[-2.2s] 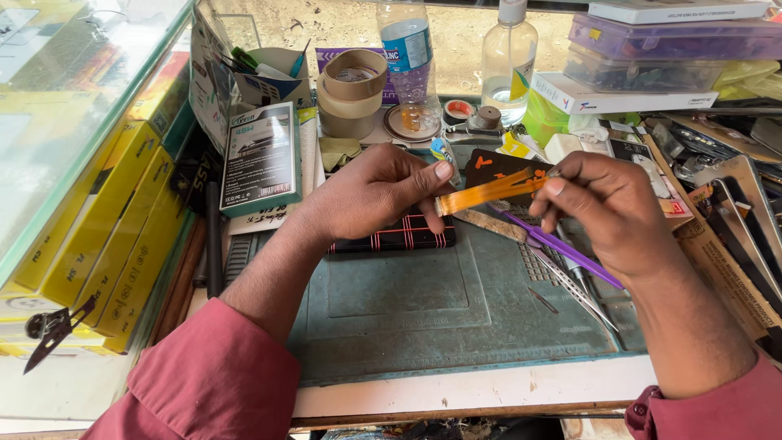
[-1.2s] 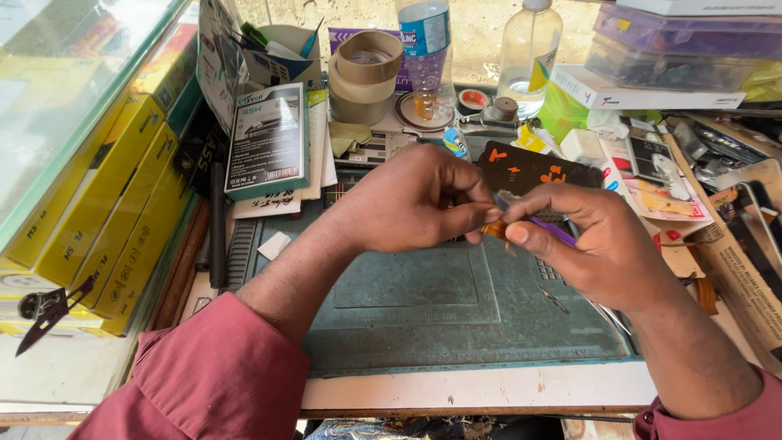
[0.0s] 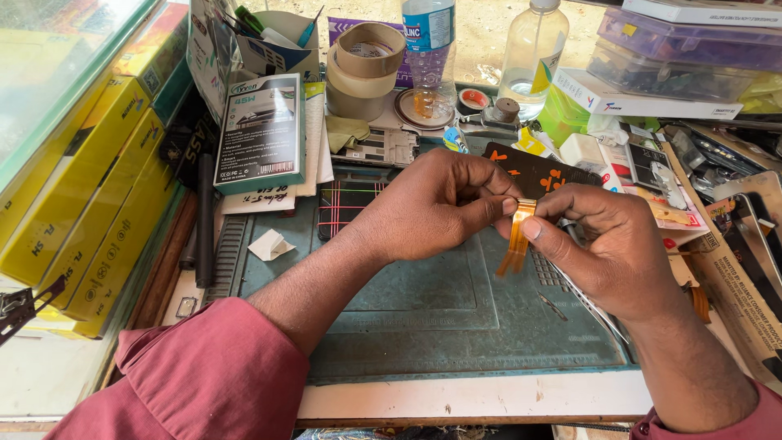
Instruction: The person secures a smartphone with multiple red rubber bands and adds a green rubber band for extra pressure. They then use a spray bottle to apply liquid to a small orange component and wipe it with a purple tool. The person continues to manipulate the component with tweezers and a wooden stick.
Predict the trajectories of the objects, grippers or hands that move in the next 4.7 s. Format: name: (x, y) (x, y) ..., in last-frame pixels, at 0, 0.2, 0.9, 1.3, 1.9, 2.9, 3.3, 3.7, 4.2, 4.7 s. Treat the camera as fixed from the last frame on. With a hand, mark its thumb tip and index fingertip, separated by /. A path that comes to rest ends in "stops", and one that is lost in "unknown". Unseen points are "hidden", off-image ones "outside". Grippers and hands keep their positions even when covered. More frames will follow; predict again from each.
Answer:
orange flex ribbon cable: (518, 238) (515, 245) (503, 198) (498, 177) (515, 209) (514, 206) (506, 210) (490, 209) (493, 206) (497, 201)
small thin metal blade: (552, 307) (552, 307) (552, 307) (552, 307) (552, 307) (552, 307) (552, 307) (546, 303) (555, 254) (567, 191)
left hand: (507, 209)/(517, 210) (505, 210)/(514, 211) (490, 160)/(486, 160) (459, 163)/(454, 160) (507, 214)/(506, 202) (495, 206)/(507, 183) (498, 220)/(502, 206) (507, 218)/(506, 207) (503, 215)/(507, 202) (518, 213)/(515, 202)
right hand: (532, 229)/(526, 226) (531, 228)/(523, 224) (506, 258)/(504, 222) (531, 223)/(530, 180) (533, 219)/(541, 178) (531, 221)/(533, 189) (545, 264)/(541, 243) (546, 319)/(564, 311) (557, 321)/(564, 308) (580, 202)/(584, 184)

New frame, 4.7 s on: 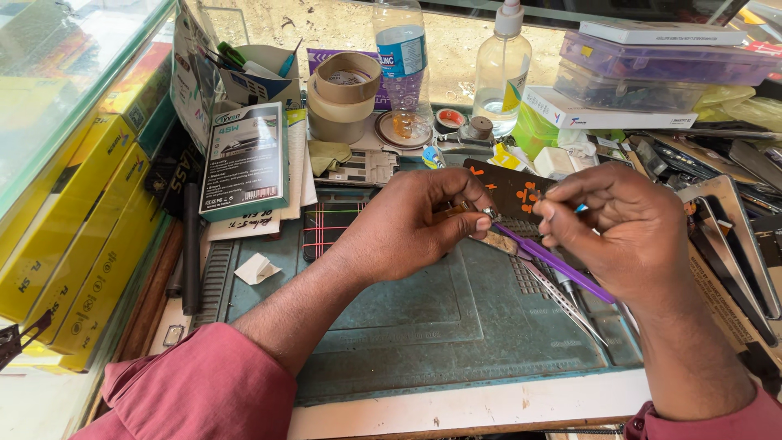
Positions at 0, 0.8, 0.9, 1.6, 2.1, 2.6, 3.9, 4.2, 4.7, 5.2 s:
orange flex ribbon cable: (470, 214) (490, 225) (488, 225) (479, 226) (480, 225) (485, 224) (487, 225) stops
small thin metal blade: (535, 202) (510, 225) (507, 225) (493, 229) (496, 228) (502, 228) (504, 229) (505, 227) (509, 228) (511, 233)
left hand: (490, 224)/(487, 214) (484, 231)/(486, 221) (482, 229)/(485, 225) (477, 229)/(480, 228) (482, 230)/(480, 226) (492, 230)/(483, 225) (490, 234)/(486, 229) (499, 234)/(491, 229) (500, 237)/(495, 229) (497, 242)/(489, 234)
right hand: (548, 211)/(550, 194) (536, 235)/(541, 207) (529, 240)/(539, 219) (514, 249)/(524, 234) (513, 243)/(523, 234) (526, 244)/(538, 235) (520, 247)/(538, 240) (526, 244)/(539, 237) (536, 241)/(554, 233) (531, 249)/(551, 242)

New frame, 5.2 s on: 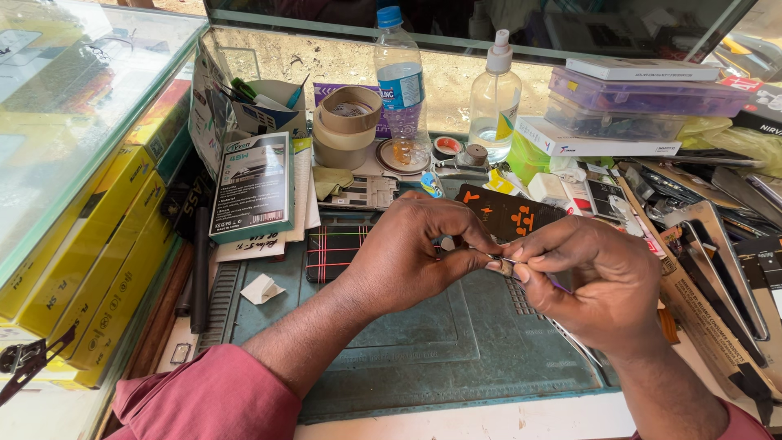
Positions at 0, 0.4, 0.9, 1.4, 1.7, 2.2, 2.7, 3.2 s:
orange flex ribbon cable: (486, 254) (486, 254) (489, 254) (490, 256) (488, 257) (473, 277) (476, 255) (479, 255)
left hand: (492, 266)/(484, 259) (496, 267)/(485, 259) (494, 262)/(484, 257) (489, 263)/(484, 258) (483, 268)/(485, 259) (461, 282)/(462, 281) (476, 270)/(485, 260) (486, 281)/(499, 263)
right hand: (525, 273)/(544, 267) (524, 270)/(535, 265) (536, 274)/(551, 269) (530, 275)/(541, 271) (513, 276)/(531, 269) (499, 298)/(508, 287) (526, 259)/(541, 256) (536, 252)/(546, 244)

